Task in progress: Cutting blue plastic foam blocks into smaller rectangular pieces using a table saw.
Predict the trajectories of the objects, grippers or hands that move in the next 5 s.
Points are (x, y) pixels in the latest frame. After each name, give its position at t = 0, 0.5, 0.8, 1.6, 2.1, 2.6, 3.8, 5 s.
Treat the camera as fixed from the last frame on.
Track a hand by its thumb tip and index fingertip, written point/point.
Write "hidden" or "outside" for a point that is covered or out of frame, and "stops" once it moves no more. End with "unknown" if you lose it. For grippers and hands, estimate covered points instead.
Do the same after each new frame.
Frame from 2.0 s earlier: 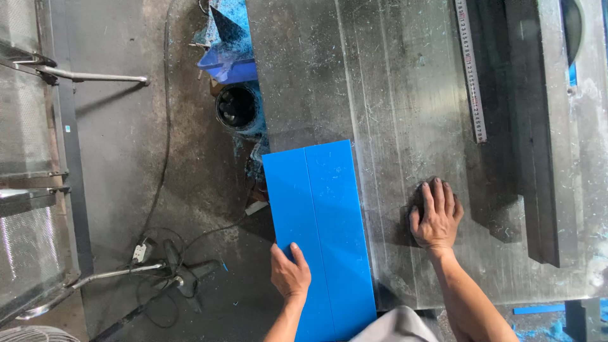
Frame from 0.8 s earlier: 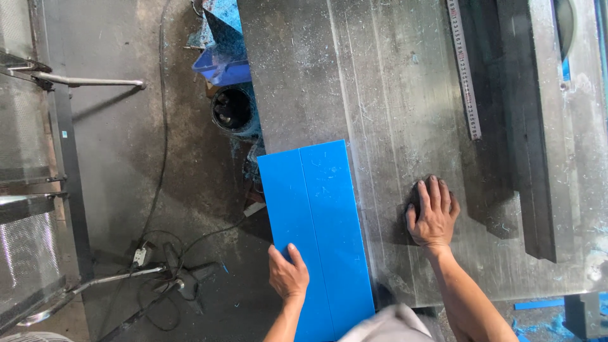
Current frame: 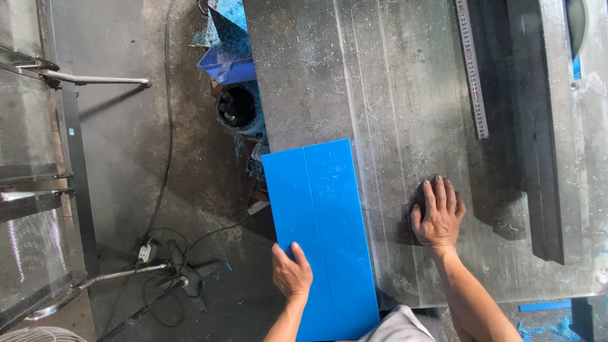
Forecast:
left hand: (295, 244)/(283, 245) (294, 245)/(282, 246) (295, 245)/(280, 246) (296, 243)/(281, 244) (296, 244)/(284, 246) (293, 244)/(276, 245) (291, 237)/(278, 239) (288, 233)/(272, 235)
right hand: (416, 208)/(428, 182) (417, 208)/(427, 182) (416, 207)/(426, 182) (417, 206)/(427, 181) (416, 207)/(427, 181) (414, 207)/(425, 181) (418, 206)/(435, 180) (594, 146)/(591, 140)

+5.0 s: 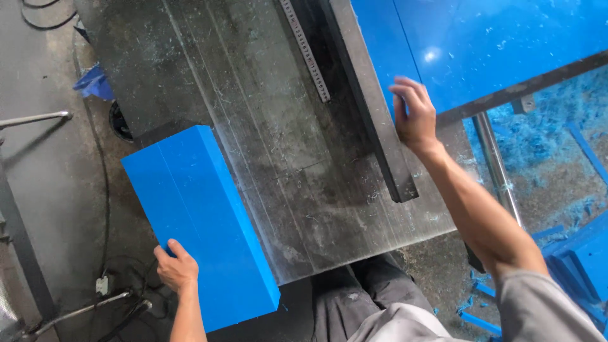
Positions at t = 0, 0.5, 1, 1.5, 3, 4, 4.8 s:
blue plastic strip: (387, 46) (393, 56) (410, 91) (431, 171) (226, 225) (306, 227) (306, 227)
left hand: (171, 240)/(162, 246) (165, 243)/(157, 248) (165, 239)/(163, 246) (170, 233)/(170, 240) (191, 211)/(181, 221) (305, 221)/(297, 208) (298, 206)/(278, 197)
right hand: (399, 90)/(396, 84) (385, 104)/(388, 75) (407, 153)/(404, 128) (408, 211)/(448, 179) (272, 232)/(276, 201) (438, 172)/(447, 157) (435, 177)/(446, 163)

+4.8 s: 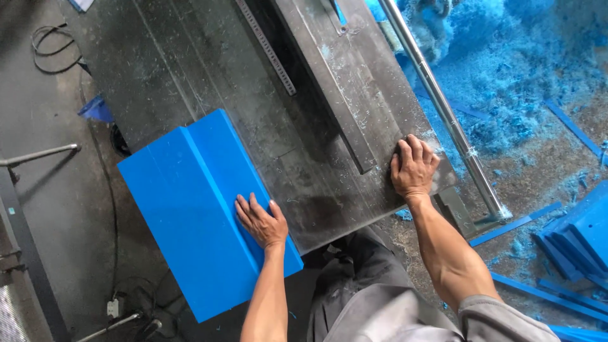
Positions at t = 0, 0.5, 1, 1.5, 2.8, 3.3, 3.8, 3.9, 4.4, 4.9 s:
right hand: (395, 156)/(401, 141) (382, 176)/(389, 161) (385, 175)/(393, 160) (404, 169)/(412, 153) (399, 162)/(404, 147) stops

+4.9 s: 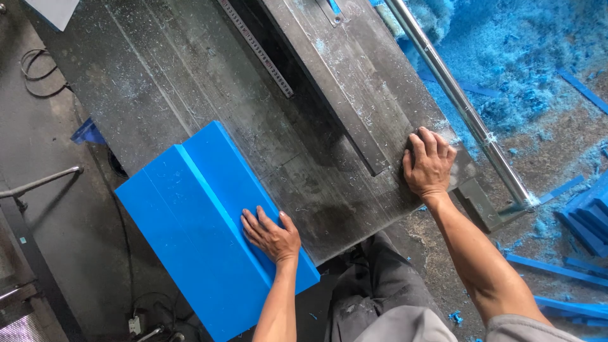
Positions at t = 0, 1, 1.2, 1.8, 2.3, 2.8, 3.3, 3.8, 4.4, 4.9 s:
right hand: (406, 152)/(412, 136) (408, 153)/(414, 136) (409, 153)/(414, 136) (409, 154)/(415, 137) (409, 154)/(415, 137) (409, 154)/(416, 136) (409, 151)/(415, 134) (411, 152)/(417, 134) (410, 151)/(415, 133) (402, 129)/(403, 119)

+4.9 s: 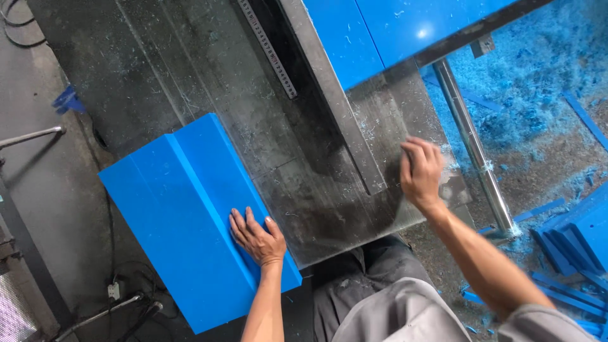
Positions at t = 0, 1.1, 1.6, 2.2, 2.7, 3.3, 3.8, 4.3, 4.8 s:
blue plastic strip: (344, 40) (351, 38) (355, 59) (408, 208) (406, 324) (290, 271) (226, 203) (246, 210) (246, 210)
left hand: (267, 217)/(248, 208) (266, 219)/(248, 209) (264, 218)/(246, 208) (261, 211)/(242, 202) (222, 232)/(199, 226) (186, 231)/(178, 230) (182, 227)/(178, 227) (184, 229)/(176, 225) (238, 220)/(209, 220)
right hand: (402, 153)/(404, 143) (353, 106)/(352, 78) (364, 142)/(364, 114) (391, 246)/(423, 209) outside/(439, 319) (304, 294)/(323, 246) (243, 224)/(245, 186) (289, 236)/(295, 213) (476, 199)/(482, 192)

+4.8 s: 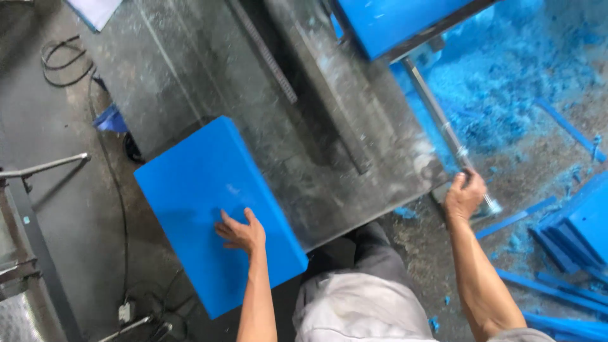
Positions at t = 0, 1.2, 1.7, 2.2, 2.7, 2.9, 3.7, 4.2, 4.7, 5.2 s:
right hand: (459, 175)/(464, 168) (436, 154)/(440, 163) (437, 152)/(447, 156) (443, 156)/(451, 158) (444, 149)/(448, 162) (443, 147)/(447, 160) (440, 141)/(445, 154) (439, 139)/(445, 152) stops

